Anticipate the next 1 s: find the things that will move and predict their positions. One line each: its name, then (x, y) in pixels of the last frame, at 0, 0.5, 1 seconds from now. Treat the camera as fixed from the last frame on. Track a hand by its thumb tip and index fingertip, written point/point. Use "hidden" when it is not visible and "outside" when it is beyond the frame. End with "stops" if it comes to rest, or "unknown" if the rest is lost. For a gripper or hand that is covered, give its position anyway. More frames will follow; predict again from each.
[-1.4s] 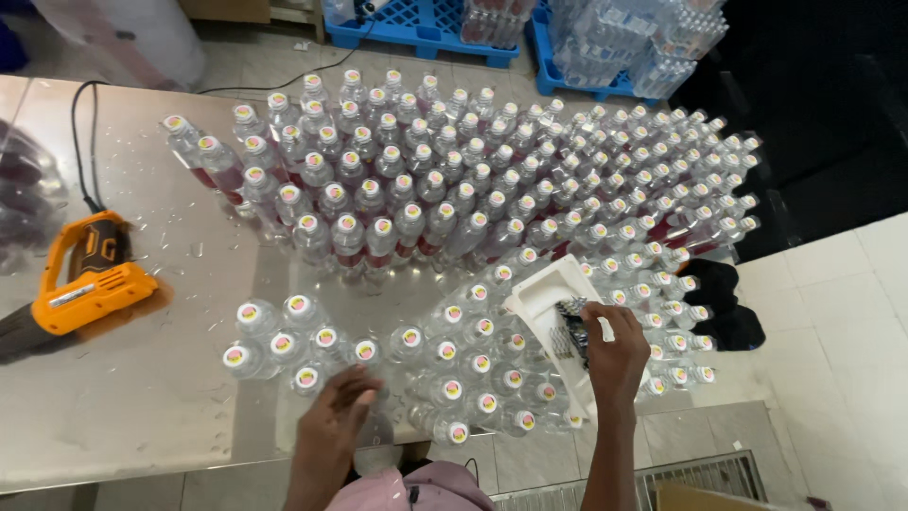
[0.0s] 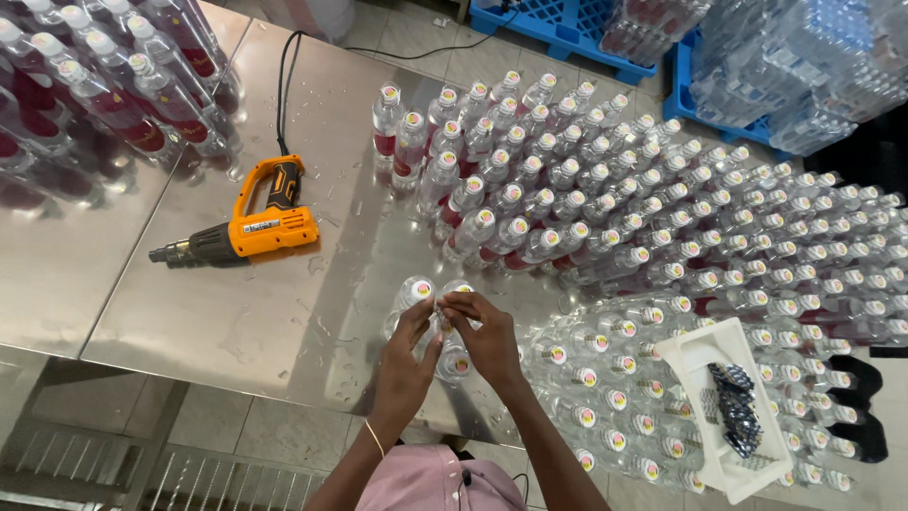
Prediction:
right hand: (445, 312)/(444, 300) (454, 323)/(446, 309) (484, 351)/(481, 339)

